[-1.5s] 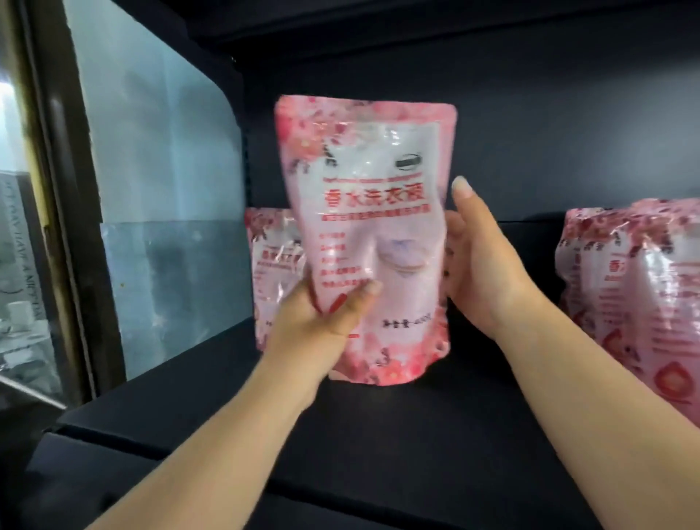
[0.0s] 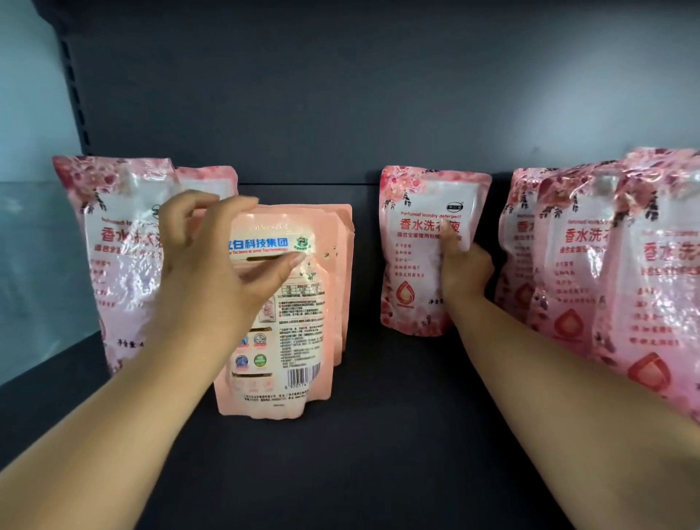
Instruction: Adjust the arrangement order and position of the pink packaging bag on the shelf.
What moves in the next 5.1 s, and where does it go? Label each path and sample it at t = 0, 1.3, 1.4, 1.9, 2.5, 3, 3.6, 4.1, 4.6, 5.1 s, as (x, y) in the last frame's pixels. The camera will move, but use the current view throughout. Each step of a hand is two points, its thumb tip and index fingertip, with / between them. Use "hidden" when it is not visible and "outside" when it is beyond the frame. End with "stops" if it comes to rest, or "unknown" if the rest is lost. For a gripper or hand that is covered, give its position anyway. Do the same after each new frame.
large pink detergent pouch: (122, 260) (154, 270) (161, 271) (97, 244) (288, 195) (458, 280) (444, 265) (443, 269) (448, 268) (467, 265)
left hand: (295, 257)/(252, 195) (117, 245)/(121, 276) (133, 248)/(138, 279) (79, 213)/(76, 252) (271, 128)/(263, 207) (460, 245)/(446, 268) (434, 291)/(412, 298) (438, 295)/(410, 300) (447, 340)/(407, 327) outside/(23, 438)
right hand: (442, 221)/(437, 233) (272, 310)/(298, 303) (274, 309)/(301, 303) (270, 306)/(295, 300) (361, 162)/(341, 204) (493, 236)/(494, 252) (465, 238)/(455, 266) (472, 242)/(461, 273) (462, 290)/(497, 294) (13, 523)/(115, 517)

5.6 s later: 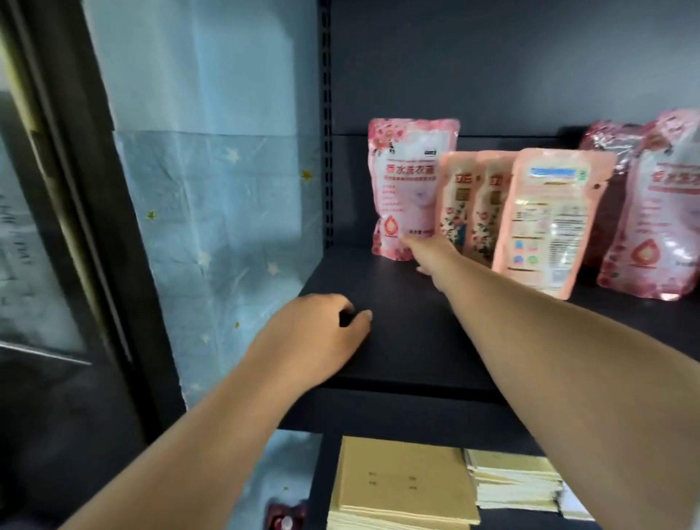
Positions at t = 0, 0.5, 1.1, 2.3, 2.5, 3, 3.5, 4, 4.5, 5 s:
large pink detergent pouch: (409, 189) (405, 188) (407, 195) (568, 185) outside outside outside outside stops
small peach detergent pouch: hidden hidden hidden hidden hidden hidden hidden hidden (479, 201) (411, 191)
left hand: (373, 300)/(357, 310) (376, 289)/(360, 318) (370, 284)/(350, 320) (595, 181)/(571, 204) outside outside outside (559, 188)/(541, 171) (459, 169)/(441, 175) (376, 150)/(389, 170)
right hand: (399, 229)/(413, 239) (386, 223)/(407, 238) (378, 247)/(426, 235) (640, 178)/(588, 199) outside outside outside outside (527, 198)/(543, 197) (529, 191)/(548, 189)

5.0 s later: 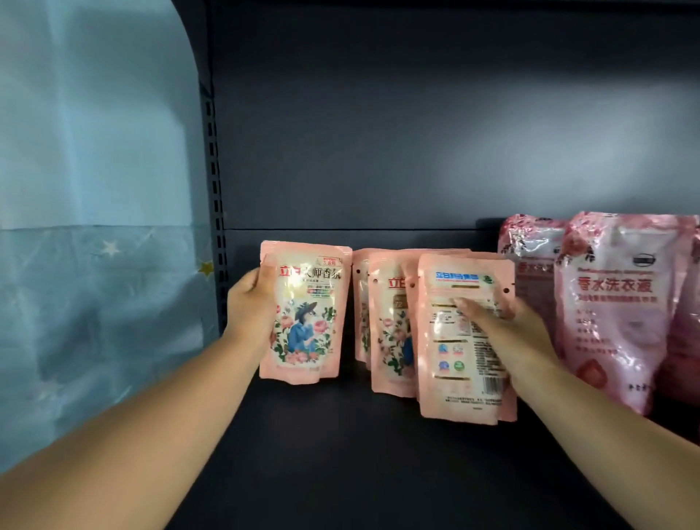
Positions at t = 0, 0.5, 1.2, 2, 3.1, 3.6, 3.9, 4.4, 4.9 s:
small peach detergent pouch: (466, 339) (468, 340) (468, 341) (469, 355) (492, 356) (500, 354) (487, 353) (519, 327) (498, 349)
small peach detergent pouch: (303, 311) (297, 308) (287, 302) stops
small peach detergent pouch: (362, 306) (362, 306) (362, 306) (362, 306) (392, 311) (391, 313) (362, 322) (260, 350) (297, 330)
small peach detergent pouch: (393, 326) (395, 325) (394, 326) hidden (429, 321) (438, 321) (416, 332) (438, 315) (424, 333)
left hand: (271, 252)/(288, 274) (273, 259)/(284, 281) (383, 279)/(364, 280) (449, 303)/(422, 295) (387, 254)/(368, 256) (400, 261)/(374, 253) (368, 250)/(350, 249) (262, 277)/(269, 281) (313, 330)/(306, 317)
right hand: (451, 298)/(474, 289) (455, 301)/(471, 293) (456, 303)/(485, 295) (457, 307)/(459, 304) (484, 304)/(501, 300) (492, 302)/(502, 308) (478, 305)/(494, 300) (504, 278)/(521, 287) (486, 300)/(499, 299)

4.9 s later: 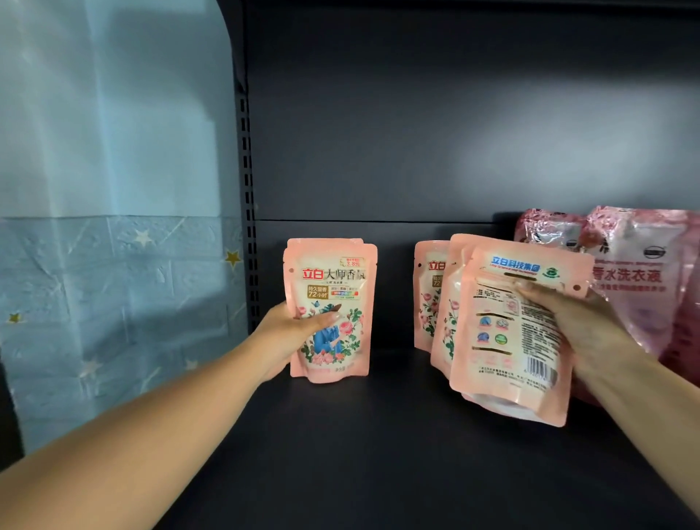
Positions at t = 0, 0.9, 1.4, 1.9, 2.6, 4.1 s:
small peach detergent pouch: (518, 330) (472, 347) (465, 353) (518, 326) (513, 328) (466, 311)
small peach detergent pouch: (329, 313) (298, 265) stops
small peach detergent pouch: (446, 317) (395, 338) (372, 344) (337, 342) (339, 338) (322, 341)
small peach detergent pouch: hidden hidden (396, 333) (393, 334) (391, 333) (381, 338)
left hand: (340, 314)/(334, 302) (453, 270)/(416, 270) (399, 277)/(391, 278) (352, 268)/(355, 277) (349, 266)/(350, 278) (334, 268)/(335, 280)
right hand: (506, 286)/(517, 286) (464, 302)/(453, 294) (454, 302)/(452, 301) (521, 274)/(532, 252) (513, 278)/(491, 271) (470, 291)/(495, 297)

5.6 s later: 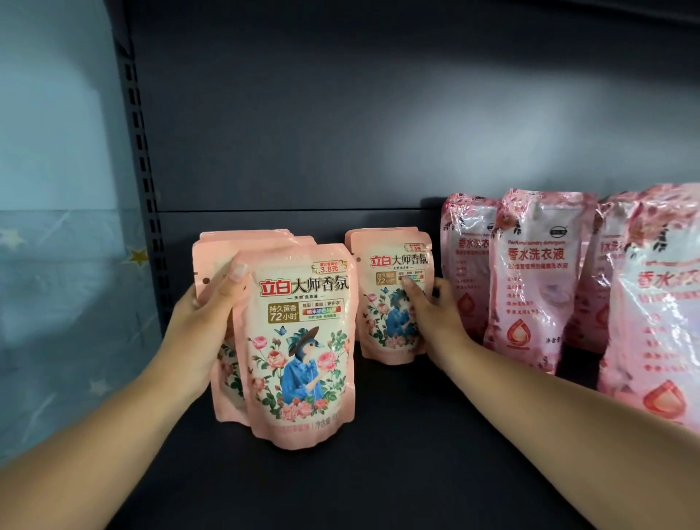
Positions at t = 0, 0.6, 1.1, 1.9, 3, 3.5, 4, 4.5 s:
small peach detergent pouch: (393, 295) (393, 298) (355, 289) stops
small peach detergent pouch: (229, 355) (228, 351) (264, 343) (249, 325) (179, 288) stops
small peach detergent pouch: (299, 344) (299, 346) (345, 346) (410, 326) (389, 333) (412, 312) (402, 307) (400, 309)
small peach detergent pouch: hidden hidden hidden (339, 319) (307, 330) (264, 309) (249, 313) (294, 337)
left hand: (255, 262)/(257, 263) (258, 262)/(261, 269) (242, 245)/(288, 261) (248, 346)/(247, 333) (343, 329)/(325, 307) (257, 300)/(260, 283) (236, 295)/(252, 286) (274, 318)/(281, 299)
right hand: (403, 275)/(417, 279) (394, 266)/(418, 243) (335, 317)/(344, 313) (400, 305)/(394, 291) (386, 305)/(370, 287) (397, 297)/(408, 289) (397, 348)/(405, 315) (349, 289)/(327, 311)

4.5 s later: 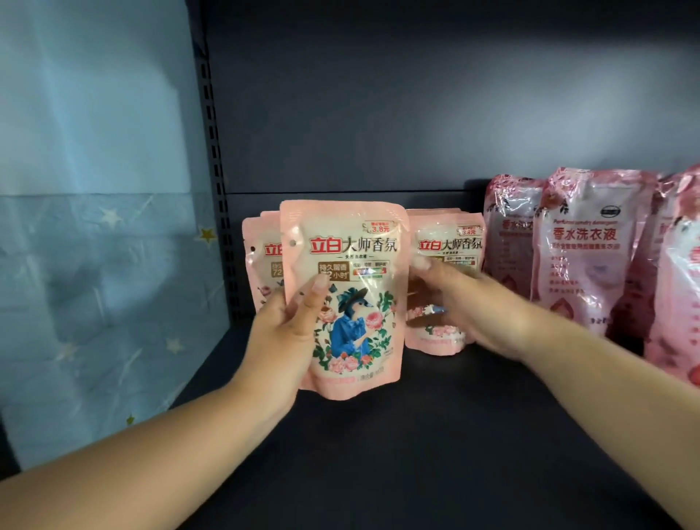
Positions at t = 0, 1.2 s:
small peach detergent pouch: (346, 298) (303, 303)
left hand: (331, 279)/(333, 267) (294, 373)/(290, 329)
right hand: (397, 253)/(375, 276) (318, 313)/(327, 298)

